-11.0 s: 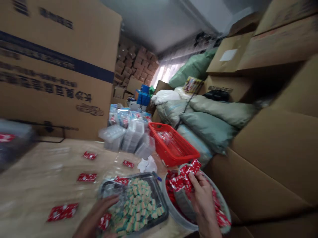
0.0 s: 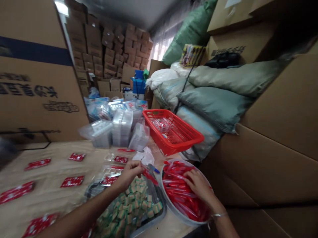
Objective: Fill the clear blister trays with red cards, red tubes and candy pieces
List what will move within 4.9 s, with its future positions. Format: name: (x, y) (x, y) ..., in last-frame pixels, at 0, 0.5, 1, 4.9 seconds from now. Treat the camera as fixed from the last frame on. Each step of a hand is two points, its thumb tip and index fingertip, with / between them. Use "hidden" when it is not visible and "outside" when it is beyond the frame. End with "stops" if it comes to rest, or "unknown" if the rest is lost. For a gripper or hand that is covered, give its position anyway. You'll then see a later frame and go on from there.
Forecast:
red tube: (149, 175) (6, 236) outside outside
red tube: hidden hidden (140, 204) (40, 208)
left hand: (143, 171)/(141, 174) (35, 203)/(35, 203) outside (86, 227)/(97, 213)

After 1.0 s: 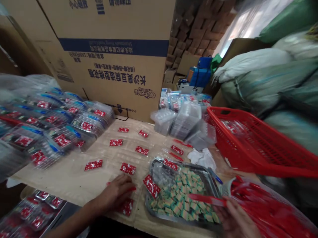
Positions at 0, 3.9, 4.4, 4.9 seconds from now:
red tube: (206, 199) (132, 156) stops
red tube: hidden (177, 182) (150, 134) (178, 176)
left hand: (132, 190)/(137, 190) (167, 187)/(170, 181) (146, 140)/(150, 140) (169, 171)/(168, 170)
right hand: (224, 204)/(219, 197) (163, 186)/(164, 171) unknown

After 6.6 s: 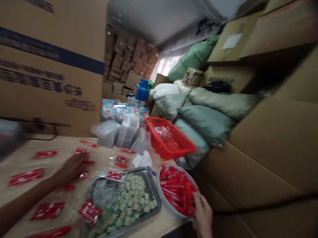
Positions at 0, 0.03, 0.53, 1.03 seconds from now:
left hand: (86, 164)/(90, 159) (86, 166)/(91, 161) (104, 169)/(107, 160) (126, 195)/(132, 188)
right hand: (197, 196)/(194, 195) (196, 196)/(192, 195) (179, 185)/(175, 184) (179, 180)/(175, 176)

